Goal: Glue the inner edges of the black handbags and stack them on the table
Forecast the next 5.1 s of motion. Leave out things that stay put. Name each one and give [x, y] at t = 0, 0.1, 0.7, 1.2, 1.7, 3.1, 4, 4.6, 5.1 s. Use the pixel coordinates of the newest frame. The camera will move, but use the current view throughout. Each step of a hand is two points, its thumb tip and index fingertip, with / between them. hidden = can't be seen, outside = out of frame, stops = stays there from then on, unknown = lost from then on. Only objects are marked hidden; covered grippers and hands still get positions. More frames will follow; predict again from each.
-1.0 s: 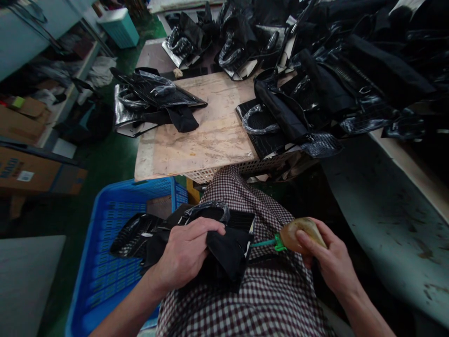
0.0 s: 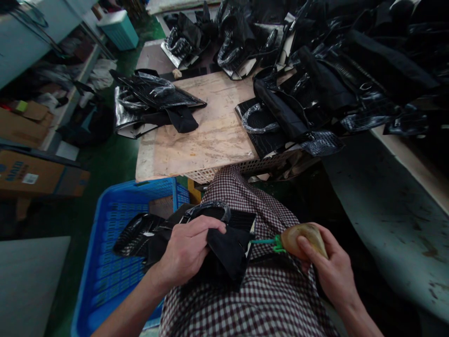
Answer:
glue bottle with green nozzle: [302, 241] [302, 240] [300, 240] [298, 247] [298, 244] [299, 255] [311, 249] [367, 251] [364, 254]
glossy black handbag: [194, 242] [194, 242] [194, 241] [196, 240] [195, 241] [201, 242] [199, 241] [183, 247] [214, 232]
left hand: [212, 234]/[224, 237] [213, 235]/[224, 238] [214, 235]/[225, 238] [214, 236]/[225, 240] [214, 236]/[225, 239] [207, 248]/[221, 249] [201, 233]/[216, 231] [176, 187]/[181, 186] [166, 199]/[180, 193]
right hand: [299, 236]/[305, 228] [299, 237]/[306, 227] [300, 236]/[303, 228] [297, 242]/[294, 236] [296, 239]/[301, 229] [297, 251]/[296, 238] [317, 245]/[308, 247] [368, 247]/[338, 231] [387, 251]/[334, 231]

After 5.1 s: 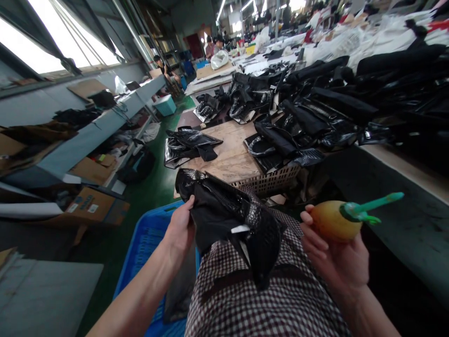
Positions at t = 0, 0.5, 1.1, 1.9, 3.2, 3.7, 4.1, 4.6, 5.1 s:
glue bottle with green nozzle: [335, 221] [331, 212] [298, 192] [286, 173] [334, 214] [318, 214] [306, 206] [301, 205] [302, 213]
glossy black handbag: [230, 225] [236, 224] [240, 225] [222, 225] [226, 220] [228, 225] [230, 227] stops
left hand: [198, 198]/[207, 194] [204, 216]/[208, 205] [230, 229]/[232, 208] [238, 214]/[255, 216] [230, 198]/[237, 201] [236, 193]/[241, 193] [238, 193]/[245, 196] stops
right hand: [349, 215]/[313, 208] [351, 208]/[312, 195] [311, 188]/[282, 185] [300, 164]/[281, 169] [338, 211]/[325, 196] [316, 211]/[316, 198] [302, 209]/[306, 194] [296, 206]/[303, 194] [297, 215]/[301, 201]

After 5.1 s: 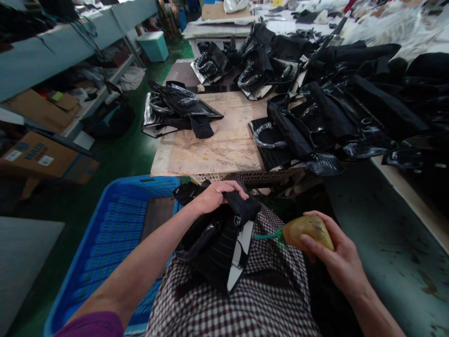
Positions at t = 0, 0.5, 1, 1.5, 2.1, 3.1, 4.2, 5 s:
glue bottle with green nozzle: [306, 233] [303, 255] [306, 234] [304, 232] [306, 242] [307, 252] [342, 246] [288, 239]
glossy black handbag: [218, 238] [218, 237] [218, 236] [218, 236] [217, 234] [215, 233] [198, 208] [187, 239]
left hand: [235, 195]/[244, 199] [236, 194]/[244, 197] [236, 193]/[244, 197] [237, 196]/[245, 199] [235, 196]/[244, 197] [234, 194]/[243, 197] [208, 206]/[230, 199] [196, 247]/[204, 249]
right hand: [301, 236]/[305, 217] [300, 260]/[302, 235] [302, 238]/[312, 219] [300, 237]/[309, 217] [302, 248]/[308, 225] [304, 254]/[308, 233] [351, 246]/[334, 229] [286, 244]/[293, 223]

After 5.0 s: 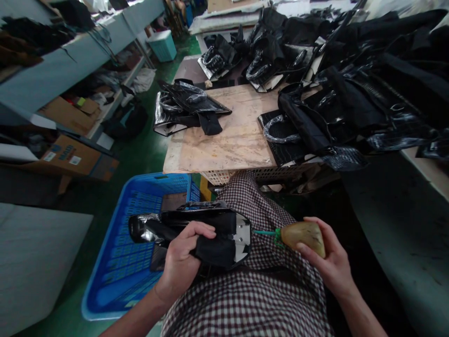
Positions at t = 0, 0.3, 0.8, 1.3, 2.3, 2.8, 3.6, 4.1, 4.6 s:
glue bottle with green nozzle: [302, 238] [294, 228] [292, 233] [294, 238] [297, 242] [297, 244] [297, 254] [294, 262] [297, 253]
glossy black handbag: [198, 234] [196, 236] [196, 238] [196, 239] [194, 243] [193, 241] [192, 243] [194, 242] [194, 240]
left hand: [207, 243]/[215, 244] [211, 249]/[219, 251] [209, 247]/[219, 251] [210, 250]/[220, 254] [208, 260]/[221, 263] [208, 262]/[218, 267] [206, 263]/[216, 267] [209, 262]/[219, 266] [207, 259]/[217, 263]
right hand: [299, 243]/[307, 221] [290, 235]/[297, 213] [288, 239]/[291, 217] [290, 246]/[294, 223] [293, 249]/[299, 227] [295, 247]/[302, 229] [293, 254]/[297, 238] [292, 259]/[292, 245] [294, 254]/[300, 240]

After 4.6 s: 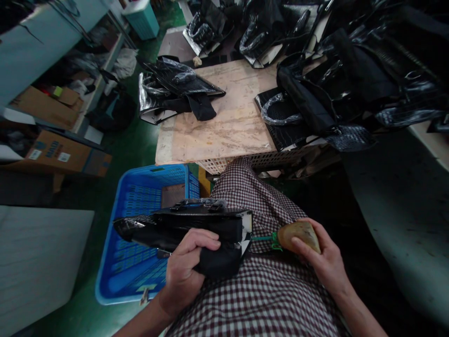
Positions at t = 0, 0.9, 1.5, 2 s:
right hand: [295, 238]/[301, 223] [290, 236]/[296, 223] [293, 240]/[294, 231] [295, 238]/[300, 228]

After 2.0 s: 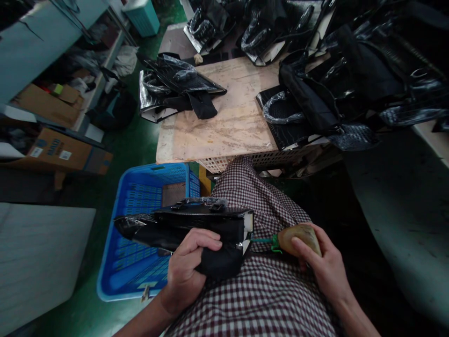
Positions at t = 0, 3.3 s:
glossy black handbag: [193, 231] [236, 45]
left hand: [210, 249]/[220, 254] [131, 42]/[125, 43]

